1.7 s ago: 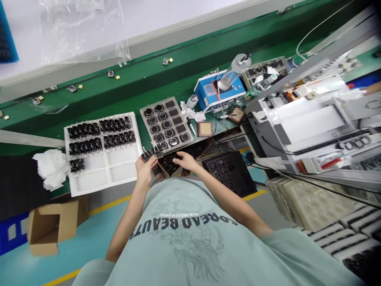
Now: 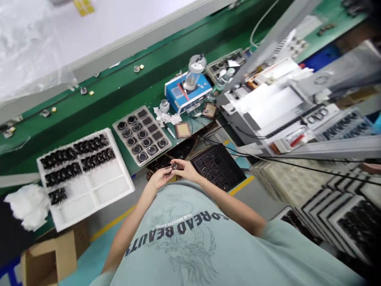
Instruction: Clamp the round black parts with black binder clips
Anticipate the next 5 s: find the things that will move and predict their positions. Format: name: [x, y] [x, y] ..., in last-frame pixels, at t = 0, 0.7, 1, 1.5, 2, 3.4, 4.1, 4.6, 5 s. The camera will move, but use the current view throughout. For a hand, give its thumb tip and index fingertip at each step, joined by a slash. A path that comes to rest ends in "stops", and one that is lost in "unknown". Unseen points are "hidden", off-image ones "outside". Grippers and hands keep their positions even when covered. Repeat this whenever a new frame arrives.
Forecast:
round black part with removable binder clips: [171, 168] [177, 154] [153, 170] [124, 188] [124, 180] [156, 143] stops
round black part: hidden [201, 145] [172, 138] [147, 128] [148, 134] stops
round black part with removable binder clips: [57, 195] [57, 195] [57, 195] [57, 195] [57, 195] [57, 195] [57, 195] [62, 208] [58, 203]
left hand: [171, 168]/[170, 166] [177, 149]/[176, 149] [151, 166]/[155, 164] [121, 183]/[125, 180] [123, 176]/[125, 173] [137, 191]/[133, 187] [121, 197]/[118, 194] [64, 210]/[61, 209] [65, 200]/[69, 200]
right hand: [172, 173]/[170, 163] [198, 149]/[197, 140] [171, 140]/[171, 138] [152, 130]/[150, 131] [153, 138]/[149, 135] [160, 146]/[159, 145] [161, 146]/[160, 142] [158, 155]/[161, 150] [134, 177]/[141, 173]

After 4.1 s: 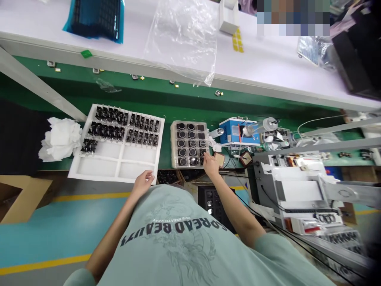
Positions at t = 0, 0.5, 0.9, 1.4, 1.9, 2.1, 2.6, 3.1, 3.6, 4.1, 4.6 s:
round black part with removable binder clips: [89, 145] [87, 151] [92, 145] [175, 158] [200, 171] [199, 175] [198, 162] [179, 161] [201, 174] [201, 181] [202, 180]
left hand: [154, 177]/[153, 173] [92, 154]/[87, 152] [105, 148]/[104, 149] [184, 161]/[178, 157] [206, 178]/[198, 168] [204, 176]/[194, 167] [207, 165]/[197, 157] [191, 163]/[182, 157] [205, 185]/[200, 169] [204, 195]/[201, 179] [203, 179]/[201, 174]
right hand: [205, 156]/[204, 152] [201, 162]/[201, 159] [179, 168]/[179, 168] [198, 155]/[191, 159] [205, 177]/[199, 175] [205, 184]/[199, 184] [197, 178]/[194, 184] [192, 176]/[193, 170] [215, 168]/[207, 163] [208, 174]/[204, 176] [204, 187]/[203, 171]

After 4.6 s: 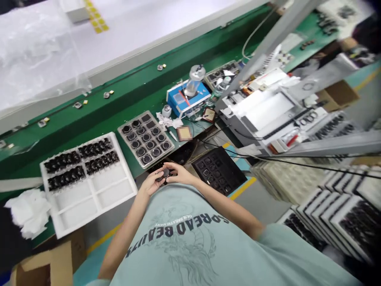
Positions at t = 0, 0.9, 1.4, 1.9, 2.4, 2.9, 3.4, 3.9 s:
round black part with removable binder clips: [166, 173] [182, 154] [153, 172] [128, 178] [128, 174] [132, 159] [145, 124] hidden
round black part: hidden [202, 151] [155, 130] [150, 129] [147, 129] [149, 126] stops
left hand: [165, 173]/[164, 168] [182, 148]/[182, 149] [158, 170]/[156, 166] [134, 178]/[132, 175] [133, 170]/[132, 168] [135, 162]/[130, 159] [138, 177]/[136, 175] [133, 180]/[133, 178]
right hand: [167, 180]/[164, 164] [204, 154]/[203, 146] [157, 131]/[154, 132] [151, 132]/[149, 131] [149, 130]/[147, 132] [139, 153]/[138, 152] [144, 121]/[143, 122] unknown

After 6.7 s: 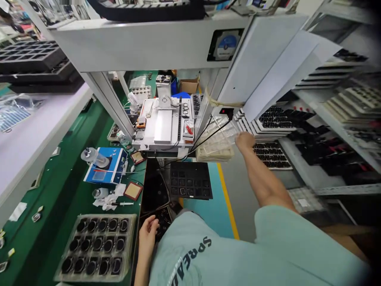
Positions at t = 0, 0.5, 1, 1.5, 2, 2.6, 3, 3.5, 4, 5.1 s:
clear plastic compartment tray: [223, 131] [192, 176] [157, 224] [101, 274] [113, 264] [106, 259] stops
left hand: [158, 220]/[155, 218] [151, 248]/[151, 244] outside/[145, 280] outside outside outside outside outside outside outside

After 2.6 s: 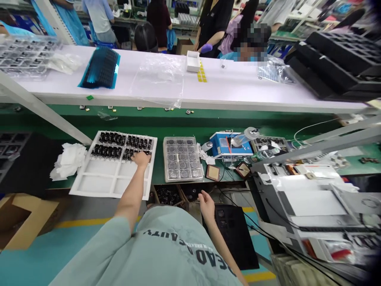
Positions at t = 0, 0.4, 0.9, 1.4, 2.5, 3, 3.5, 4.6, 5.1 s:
round black part with removable binder clips: [143, 156] [176, 167] [186, 163] [185, 160] [188, 183] [191, 188] [175, 196] [209, 184] [169, 191]
round black part: hidden hidden hidden hidden hidden hidden hidden [232, 188] [179, 168]
left hand: [151, 155]/[148, 156] [172, 166]/[172, 167] [192, 169]/[185, 163] [193, 166]/[185, 162] [189, 189]/[187, 177] [192, 197]/[193, 181] [175, 196]/[172, 189] [211, 181]/[211, 181] [172, 192]/[172, 188]
right hand: [201, 195]/[201, 192] [185, 163]/[175, 167] [192, 168]/[192, 174] [190, 186]/[189, 180] [197, 176]/[192, 180] [195, 183]/[192, 180] [188, 191]/[188, 192] [232, 189]/[231, 185] [178, 168]/[174, 167]

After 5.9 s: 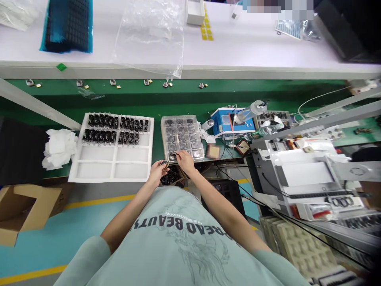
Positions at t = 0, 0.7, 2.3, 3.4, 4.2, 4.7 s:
round black part with removable binder clips: [164, 164] [163, 163] [173, 144] stops
round black part with removable binder clips: [134, 138] [134, 138] hidden [181, 148] [177, 154] [180, 165]
right hand: [177, 155]/[174, 152] [173, 160]/[171, 156] [173, 163]/[171, 164] [190, 170]/[189, 165] [176, 179]/[179, 185] [189, 160]/[183, 159]

